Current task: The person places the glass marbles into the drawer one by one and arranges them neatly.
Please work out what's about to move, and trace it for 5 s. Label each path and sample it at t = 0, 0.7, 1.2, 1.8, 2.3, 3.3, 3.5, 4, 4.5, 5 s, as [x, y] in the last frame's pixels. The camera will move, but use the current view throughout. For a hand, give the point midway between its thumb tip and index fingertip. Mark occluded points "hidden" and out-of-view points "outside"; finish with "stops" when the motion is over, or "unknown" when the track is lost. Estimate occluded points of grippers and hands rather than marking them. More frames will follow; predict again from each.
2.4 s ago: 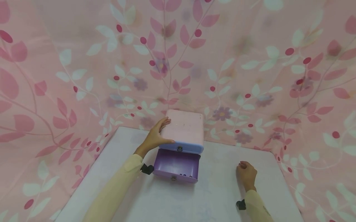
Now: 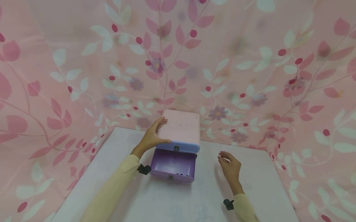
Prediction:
small glass marble: [219, 155] [206, 153] [193, 155] [182, 158] [178, 161] [176, 163] [175, 168] hidden hidden hidden
right hand: [219, 155] [205, 153] [193, 156] [181, 158] [177, 160] [175, 164] [175, 164] [176, 162] [181, 162] [190, 161]

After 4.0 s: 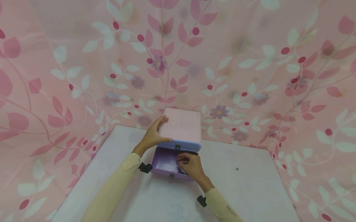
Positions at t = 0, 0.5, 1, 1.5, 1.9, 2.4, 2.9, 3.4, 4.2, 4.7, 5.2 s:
right hand: [177, 161] [182, 160] [191, 160] [202, 158] [209, 157] [223, 158] [234, 159] [238, 163] [237, 166] stops

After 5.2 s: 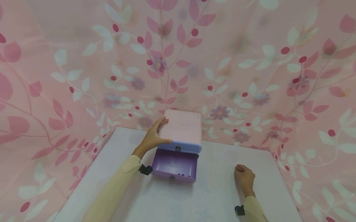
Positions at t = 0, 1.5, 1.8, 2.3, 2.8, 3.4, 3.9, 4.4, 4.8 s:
small glass marble: hidden [217, 156] [211, 154] [201, 154] [198, 158] [193, 159] [187, 160] [185, 159] [183, 161]
right hand: [236, 169] [217, 155] [211, 154] [201, 155] [198, 158] [193, 160] [188, 160] [185, 159] [183, 160]

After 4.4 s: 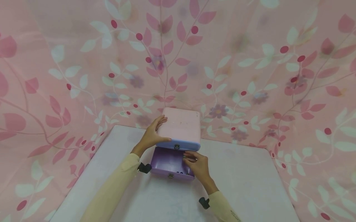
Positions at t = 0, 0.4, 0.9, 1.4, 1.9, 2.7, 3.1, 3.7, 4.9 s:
right hand: [184, 157] [181, 159] [181, 160] [181, 160] [181, 160] [186, 159] [182, 164] [167, 182] [169, 180]

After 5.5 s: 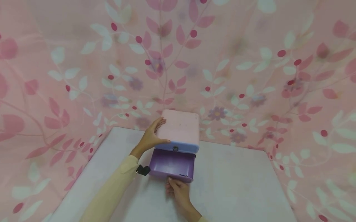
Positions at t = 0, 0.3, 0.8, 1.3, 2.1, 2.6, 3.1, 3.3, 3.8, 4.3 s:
purple plastic drawer: [172, 166] [172, 166] [172, 166] [172, 165] [172, 164] [173, 162] [173, 161] [173, 160] [174, 158] [174, 156]
right hand: [166, 181] [166, 181] [166, 180] [166, 179] [167, 177] [167, 174] [168, 171] [168, 169] [170, 166] [170, 163]

